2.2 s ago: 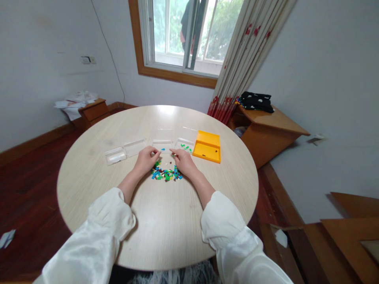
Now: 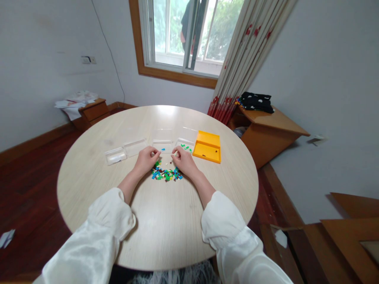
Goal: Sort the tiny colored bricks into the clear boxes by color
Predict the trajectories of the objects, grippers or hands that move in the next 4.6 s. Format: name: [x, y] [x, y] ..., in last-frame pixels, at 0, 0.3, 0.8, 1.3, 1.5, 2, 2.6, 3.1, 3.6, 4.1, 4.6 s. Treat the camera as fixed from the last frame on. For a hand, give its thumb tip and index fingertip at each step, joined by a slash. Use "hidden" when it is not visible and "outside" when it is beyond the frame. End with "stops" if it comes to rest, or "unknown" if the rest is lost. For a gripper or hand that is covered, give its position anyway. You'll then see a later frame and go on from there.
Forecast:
tiny green brick: hidden [174, 154] [186, 145] hidden hidden hidden hidden hidden hidden hidden hidden
tiny green brick: hidden hidden hidden hidden hidden hidden [165, 160] [167, 157] [170, 156] [188, 144] hidden
left hand: [159, 153]/[158, 156] [160, 153]/[158, 156] [159, 153]/[158, 156] [156, 149]/[158, 153] stops
right hand: [173, 156]/[172, 155] [174, 155]/[173, 155] [186, 148]/[183, 140] [177, 153]/[171, 150] [161, 165]/[158, 163] [158, 170]/[153, 167] [164, 161]/[159, 158] [167, 158]/[164, 155] [168, 153]/[170, 162] [187, 145]/[186, 141] unknown

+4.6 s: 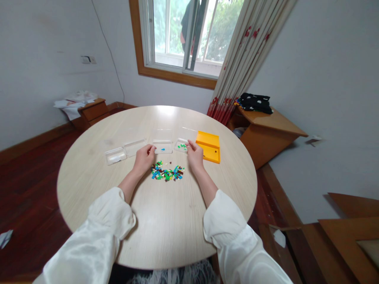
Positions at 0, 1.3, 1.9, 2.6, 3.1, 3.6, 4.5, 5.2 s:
tiny yellow brick: hidden hidden [167, 157] [161, 150] hidden hidden hidden hidden
tiny yellow brick: hidden hidden hidden hidden hidden hidden [167, 154] [158, 147]
left hand: [154, 147]/[157, 151] [162, 153]/[163, 152] [167, 158]/[169, 157] [160, 151]/[161, 151] [137, 145]/[138, 144] [137, 146]/[139, 146] [165, 156]/[167, 155] [157, 148]/[158, 149]

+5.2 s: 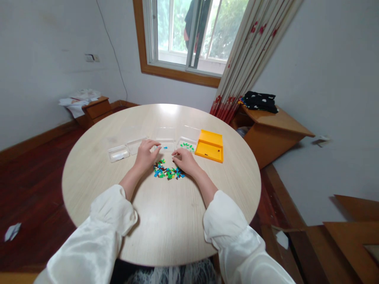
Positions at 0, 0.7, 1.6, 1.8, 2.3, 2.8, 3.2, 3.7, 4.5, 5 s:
tiny brown brick: [174, 155] [175, 156] hidden hidden hidden [201, 145] [199, 143] [204, 152] stops
tiny green brick: hidden hidden hidden hidden hidden hidden [162, 160] [167, 154] [170, 155] hidden
left hand: [159, 147]/[160, 147] [139, 145]/[140, 144] [156, 148]/[158, 148] [158, 150]/[160, 151] [160, 157]/[161, 157] [160, 160]/[165, 162] [162, 161]/[163, 163] [166, 155]/[167, 156] [166, 154]/[165, 154] [161, 155]/[163, 155]
right hand: [173, 158]/[171, 157] [174, 157]/[173, 156] [207, 141]/[208, 138] [213, 142]/[210, 139] [210, 141]/[211, 138] [207, 142]/[208, 139] [200, 142]/[201, 138] [173, 153]/[169, 151] [170, 157]/[169, 156] [188, 146]/[188, 139]

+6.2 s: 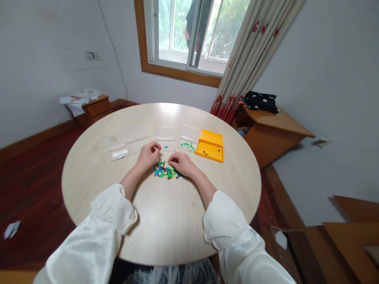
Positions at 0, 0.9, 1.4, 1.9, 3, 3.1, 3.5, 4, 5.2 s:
tiny green brick: [169, 163] [172, 156] [183, 147] hidden hidden hidden hidden hidden hidden
tiny green brick: hidden hidden hidden hidden hidden hidden hidden [167, 163] [173, 153]
left hand: [157, 151]/[161, 151] [166, 159]/[162, 160] [166, 162]/[163, 162] [161, 160]/[161, 162] stops
right hand: [170, 163]/[168, 165] [172, 156]/[170, 157] [182, 146]/[182, 146] [190, 145]/[191, 139] [168, 163]/[162, 163] [167, 164]/[162, 164] [168, 164]/[164, 165] [168, 161]/[167, 163] [173, 154]/[171, 151]

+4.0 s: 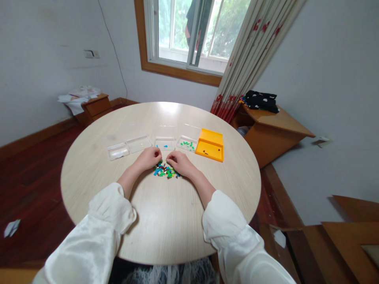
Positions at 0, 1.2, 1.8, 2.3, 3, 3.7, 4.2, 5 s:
tiny green brick: [167, 162] [173, 152] [174, 150] [174, 151] [189, 142] hidden hidden hidden
tiny white brick: hidden hidden hidden hidden hidden hidden [167, 160] [169, 151]
left hand: [160, 156]/[161, 159] [160, 156]/[160, 159] [160, 157]/[160, 160] [160, 157]/[160, 160] [160, 157]/[160, 159] [163, 158]/[166, 160] [164, 160]/[165, 161] [170, 153]/[170, 150]
right hand: [168, 160]/[166, 162] [173, 153]/[171, 150] [174, 152]/[171, 151] [176, 154]/[172, 153] [186, 147]/[186, 136] [168, 161]/[166, 162] [169, 160]/[168, 163] [171, 152]/[171, 151]

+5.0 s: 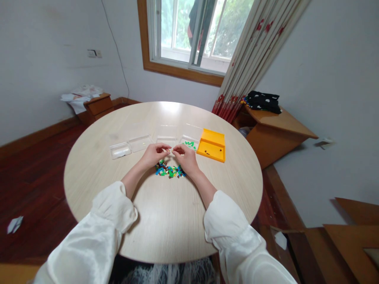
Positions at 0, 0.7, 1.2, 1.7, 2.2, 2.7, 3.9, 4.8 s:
tiny green brick: hidden hidden hidden hidden hidden [171, 160] [173, 155] [190, 144]
left hand: [171, 152]/[172, 149] [170, 152]/[172, 152] [131, 140]/[133, 140] [121, 149]/[121, 148] [123, 143]/[123, 143] [162, 155]/[163, 157] [159, 154]/[161, 156] [158, 155]/[159, 157]
right hand: [173, 151]/[172, 151] [173, 152]/[173, 152] [172, 153]/[172, 153] [170, 159]/[165, 160] [169, 161]/[164, 162] [172, 160]/[169, 162] [175, 155]/[171, 156] [191, 143]/[195, 134]

